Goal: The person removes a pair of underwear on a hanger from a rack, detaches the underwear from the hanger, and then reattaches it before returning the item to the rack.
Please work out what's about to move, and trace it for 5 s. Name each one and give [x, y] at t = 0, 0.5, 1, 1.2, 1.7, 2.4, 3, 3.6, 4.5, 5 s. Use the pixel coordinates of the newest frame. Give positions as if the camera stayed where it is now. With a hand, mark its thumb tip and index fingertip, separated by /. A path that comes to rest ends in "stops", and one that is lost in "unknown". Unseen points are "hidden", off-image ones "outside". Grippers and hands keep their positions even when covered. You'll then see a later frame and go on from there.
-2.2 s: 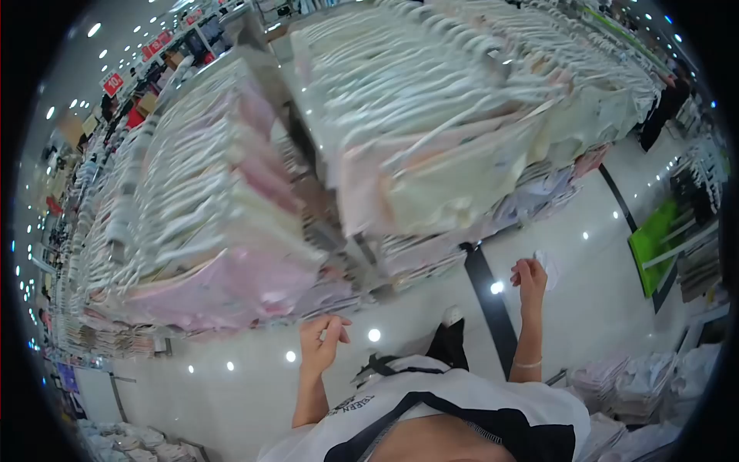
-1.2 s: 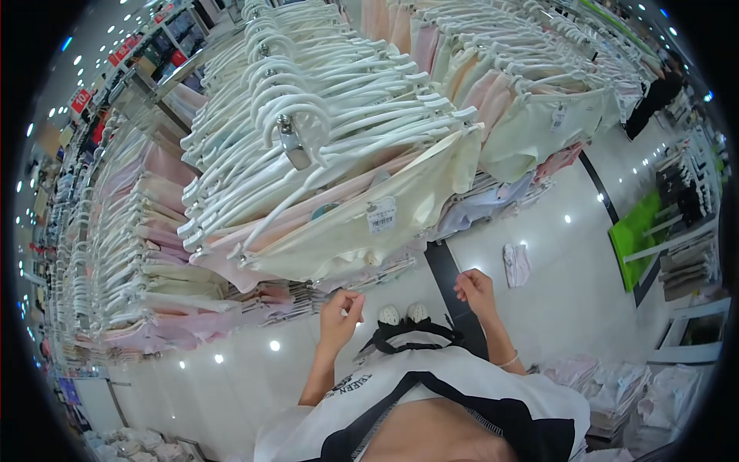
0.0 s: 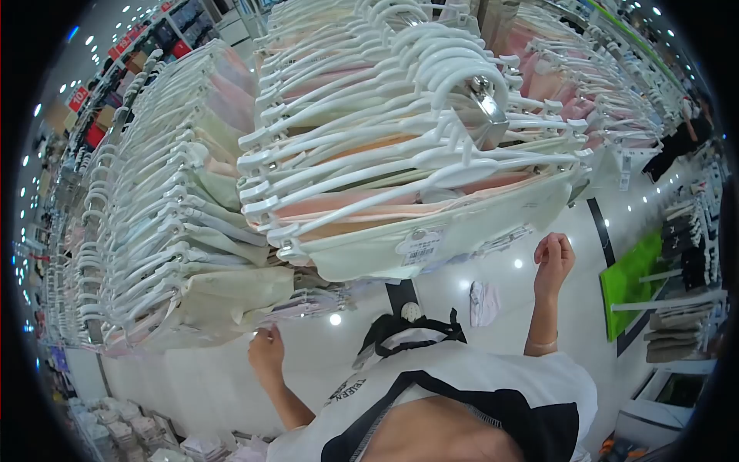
pale green underwear with white trim: hidden hidden hidden hidden hidden [553, 102] [579, 283] [497, 347] [428, 287] [421, 286]
white plastic clip hanger: hidden hidden hidden hidden [418, 10] [559, 32] [604, 249] [524, 321] [467, 168] [449, 174]
left hand: [274, 329]/[272, 341] [335, 315]/[328, 323] [342, 327]/[336, 332] [338, 329]/[333, 335] [343, 333]/[337, 336] [352, 324]/[349, 322] [389, 318]/[382, 309] [429, 364]/[434, 319] [341, 334]/[337, 303] [333, 329]/[329, 301]
right hand: [554, 236]/[545, 246] [631, 149]/[617, 139] [471, 24]/[464, 20] [458, 30]/[451, 29] [469, 18]/[467, 22] [619, 111]/[610, 109] [640, 300]/[632, 310] [596, 295]/[590, 300] [581, 172]/[568, 183] [562, 176]/[550, 184]

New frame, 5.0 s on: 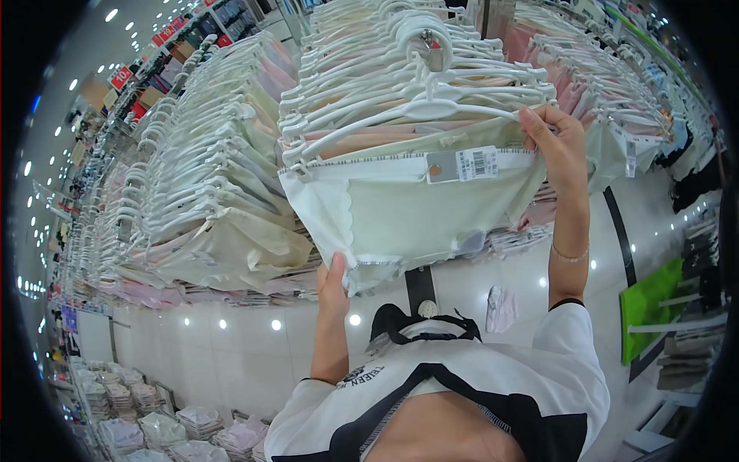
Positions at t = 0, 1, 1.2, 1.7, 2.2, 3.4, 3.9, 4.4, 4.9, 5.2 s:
pale green underwear with white trim: [413, 210] [427, 215] [429, 213] [425, 218] [419, 208] [395, 199] [392, 196] [376, 200] stops
left hand: [337, 256]/[339, 238] [324, 247]/[333, 235] [324, 240]/[338, 236] [316, 242]/[328, 236] [317, 235]/[331, 236] [334, 238]/[350, 251] [341, 242]/[355, 256] [344, 248]/[357, 262] stops
right hand: [525, 112]/[523, 128] [540, 208]/[530, 205] [548, 204]/[536, 197] [542, 209]/[528, 201] [541, 204]/[539, 195] [431, 197]/[418, 174] [434, 200]/[419, 177] [408, 194]/[422, 178] [399, 198]/[421, 180] [401, 203]/[423, 182]

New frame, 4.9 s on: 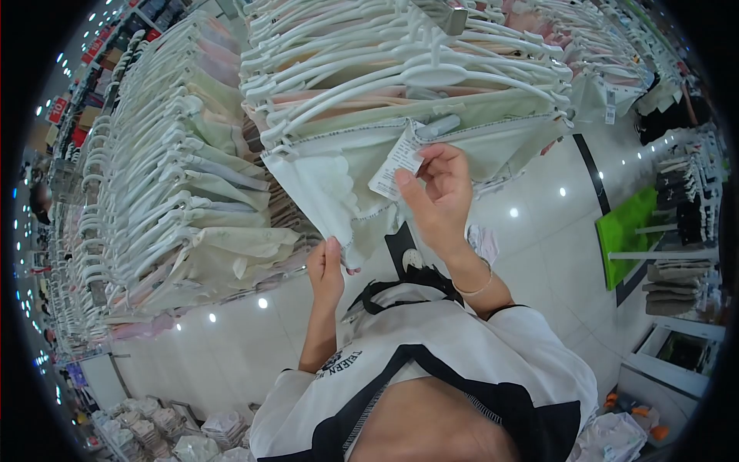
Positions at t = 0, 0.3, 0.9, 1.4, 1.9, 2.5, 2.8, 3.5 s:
pale green underwear with white trim: [364, 180] [365, 179] [378, 184] [390, 172] [376, 175] [320, 229] [315, 231] [331, 219]
white plastic clip hanger: [433, 76] [433, 76] [433, 76] [433, 76] [433, 76] [433, 76] [422, 75] [394, 66]
left hand: [331, 240]/[349, 251] [333, 239]/[349, 249] [323, 254]/[336, 253] [326, 250]/[309, 219] [287, 200]/[279, 170] [276, 195]/[289, 182] [289, 206]/[298, 202] [248, 222]/[260, 212]
right hand: [401, 178]/[423, 154] [405, 182]/[425, 155] [507, 189]/[479, 165] [526, 158]/[536, 140] [462, 184]/[467, 162] [289, 189]/[271, 155] [279, 191]/[266, 154] [507, 130]/[521, 107]

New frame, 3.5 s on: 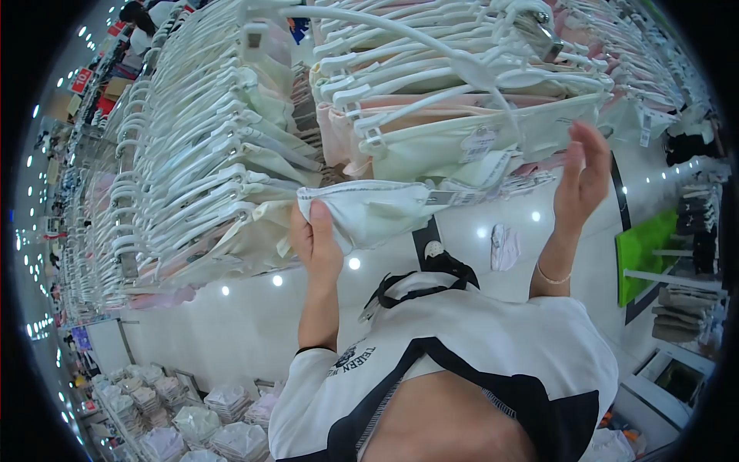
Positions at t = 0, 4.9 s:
right hand: [567, 148]/[580, 129] [362, 236]/[363, 228]

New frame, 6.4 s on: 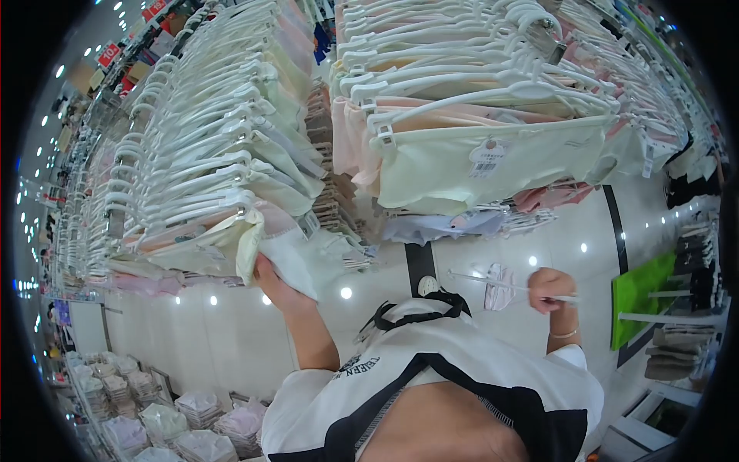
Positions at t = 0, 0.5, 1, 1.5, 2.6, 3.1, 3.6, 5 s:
pale green underwear with white trim: [303, 261] [365, 287] [372, 285] [373, 280] [468, 266] [489, 281] [527, 269] [498, 236]
white plastic clip hanger: [525, 290] [590, 179] [520, 78] [515, 97] stops
left hand: [254, 256]/[255, 233] [344, 262]/[354, 253] [361, 261]/[372, 255] [362, 257]/[373, 249] [471, 288]/[476, 256] [457, 288]/[465, 249] [473, 287]/[471, 241] [352, 196]/[376, 200]
right hand: [538, 294]/[551, 307] [669, 203]/[648, 231] [602, 89]/[604, 131] [578, 99]/[596, 138] [475, 247]/[460, 253] [520, 247]/[503, 256] [564, 241]/[538, 267] [608, 185]/[594, 202]

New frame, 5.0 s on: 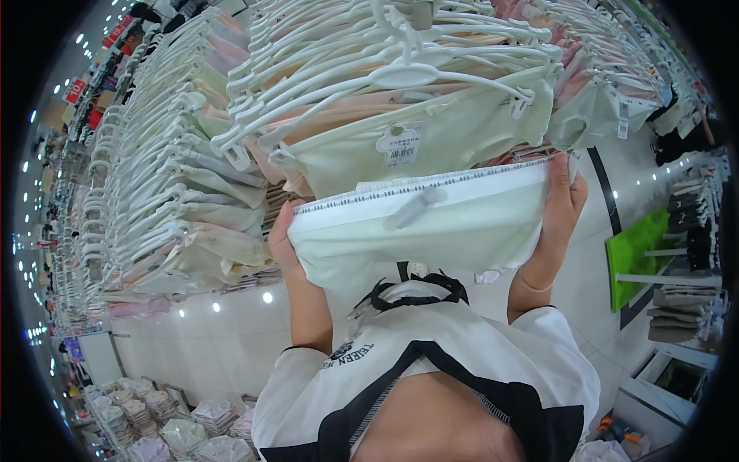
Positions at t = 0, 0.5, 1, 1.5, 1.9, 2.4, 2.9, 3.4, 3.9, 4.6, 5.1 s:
pale green underwear with white trim: [421, 231] [421, 217] [440, 203] [518, 197] [489, 180] [466, 186] [452, 218] [439, 201] [440, 199] [431, 208] [435, 196]
left hand: [277, 208]/[298, 209] [256, 210]/[278, 215] [286, 190]/[310, 193] [397, 201]/[388, 166] [466, 235]/[462, 205] [423, 207]/[438, 201] [431, 201]/[445, 192] [368, 199]/[372, 211] [319, 194]/[340, 181] [340, 178]/[351, 166] [355, 186]/[350, 179]
right hand: [560, 156]/[545, 176] [551, 143]/[532, 143] [546, 135]/[526, 126] [539, 144]/[518, 139] [534, 147]/[510, 139] [514, 151]/[492, 147] [455, 239]/[442, 201] [499, 185]/[493, 187] [533, 167]/[533, 180] [494, 175]/[488, 189] [488, 145]/[469, 148]

